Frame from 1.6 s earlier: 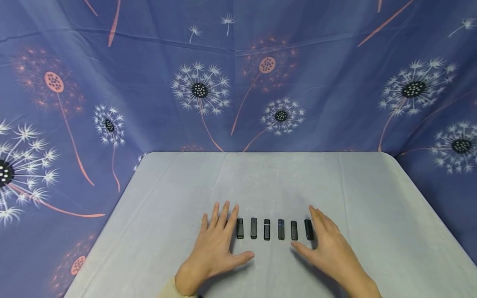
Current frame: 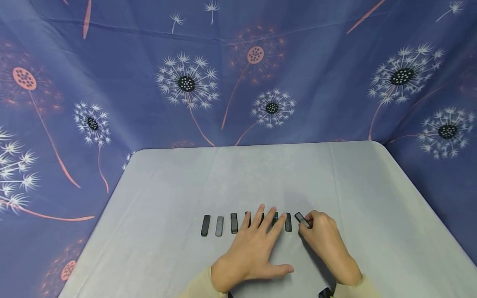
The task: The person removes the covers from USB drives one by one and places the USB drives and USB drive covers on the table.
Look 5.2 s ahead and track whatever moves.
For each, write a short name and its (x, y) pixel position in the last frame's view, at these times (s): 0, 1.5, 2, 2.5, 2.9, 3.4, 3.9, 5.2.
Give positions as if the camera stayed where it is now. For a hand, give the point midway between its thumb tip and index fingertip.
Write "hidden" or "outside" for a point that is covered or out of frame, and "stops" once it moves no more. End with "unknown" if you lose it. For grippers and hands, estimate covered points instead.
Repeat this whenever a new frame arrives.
black USB drive: (304, 222) (283, 217) (271, 214) (265, 215) (265, 217) (267, 217) stops
small black USB cover: (297, 215) (273, 213) (260, 209) (253, 210) (251, 212) (251, 214) (253, 214) hidden
left hand: (296, 243) (276, 214) (264, 206) (262, 213) (261, 216) (261, 221) (260, 224) (261, 228)
right hand: (311, 226) (283, 222) (269, 219) (262, 219) (259, 220) (261, 223) (261, 225) (262, 230)

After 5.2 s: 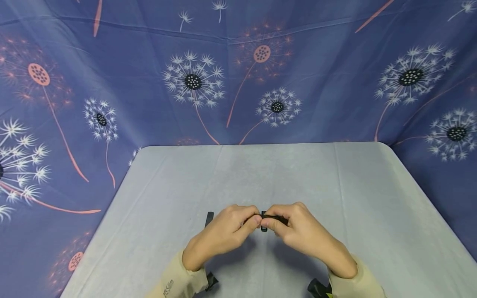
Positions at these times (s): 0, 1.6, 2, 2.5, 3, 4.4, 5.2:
black USB drive: (273, 217) (301, 200) (293, 200) (297, 198) (297, 196) (307, 181) (307, 187)
small black USB cover: hidden hidden hidden (223, 210) (220, 207) (190, 192) (185, 194)
left hand: (264, 226) (224, 212) (231, 215) (231, 210) (224, 211) (194, 193) (190, 193)
right hand: (266, 228) (301, 207) (294, 204) (299, 200) (299, 198) (314, 181) (314, 187)

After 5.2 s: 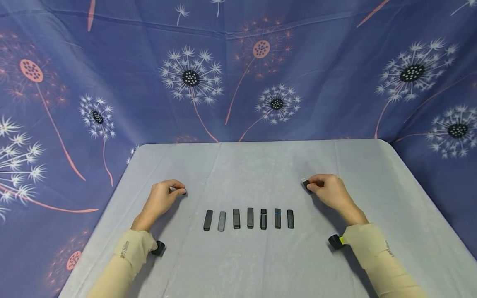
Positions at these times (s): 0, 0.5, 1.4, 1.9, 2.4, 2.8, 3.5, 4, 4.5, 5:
left hand: (188, 191) (187, 192) (186, 192) (186, 192) (186, 193) (185, 192) (190, 190) (208, 193) (223, 202) (235, 211)
right hand: (314, 185) (312, 187) (313, 187) (313, 187) (314, 187) (315, 186) (319, 187) (314, 191) (305, 201) (300, 213)

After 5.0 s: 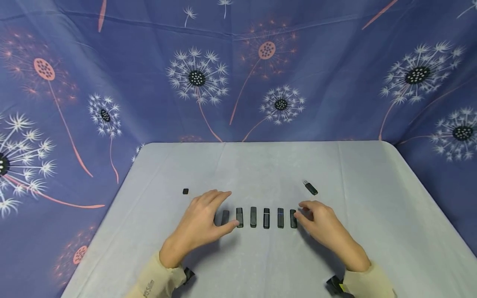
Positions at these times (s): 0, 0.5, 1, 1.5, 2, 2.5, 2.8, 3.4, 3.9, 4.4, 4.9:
black USB drive: (293, 220) (293, 221) (293, 217) (296, 218) (300, 214) (301, 206) (296, 205) (276, 205) stops
small black USB cover: (293, 211) (293, 212) (292, 211) (290, 213) (292, 210) (295, 200) (288, 200) (267, 202) (261, 201) stops
left hand: (239, 209) (245, 213) (251, 218) (258, 223) (268, 223) (278, 214) (277, 207) (275, 203) (271, 204) stops
right hand: (303, 213) (301, 220) (299, 223) (301, 223) (303, 219) (304, 209) (297, 209) (278, 210) (271, 208) stops

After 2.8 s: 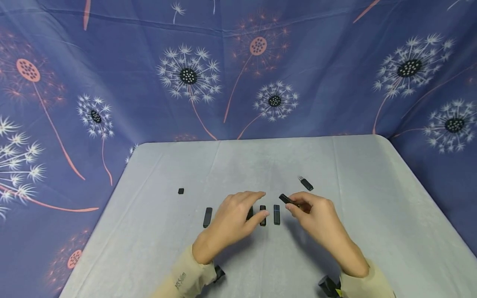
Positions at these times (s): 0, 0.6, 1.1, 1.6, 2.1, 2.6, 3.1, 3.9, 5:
black USB drive: (291, 202) (270, 203) (266, 202) (267, 203) (268, 205) (270, 207) (269, 208) (288, 202) (301, 188)
small black USB cover: (282, 197) (261, 200) (255, 199) (254, 201) (255, 201) (256, 204) (253, 205) (224, 188) (204, 190)
left hand: (272, 204) (269, 201) (265, 202) (265, 204) (266, 205) (268, 207) (265, 210) (231, 191) (208, 192)
right hand: (292, 206) (272, 207) (265, 206) (266, 208) (265, 207) (267, 212) (265, 214) (293, 207) (307, 194)

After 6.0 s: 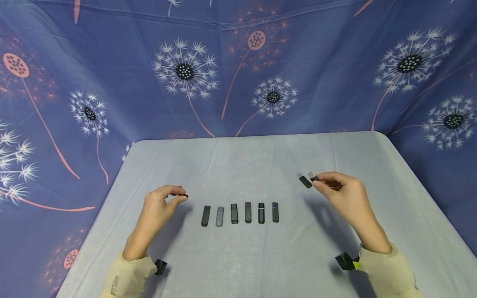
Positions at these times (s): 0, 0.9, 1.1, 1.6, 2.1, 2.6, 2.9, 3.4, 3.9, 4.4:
black USB drive: (315, 179) (317, 174) (316, 172) (316, 170) (316, 169) (313, 171) (312, 172) stops
small black USB cover: (185, 195) (176, 204) (175, 205) (175, 200) stops
left hand: (188, 197) (178, 204) (178, 205) (178, 201) stops
right hand: (320, 182) (322, 175) (322, 174) (321, 171) (321, 169) (319, 171) stops

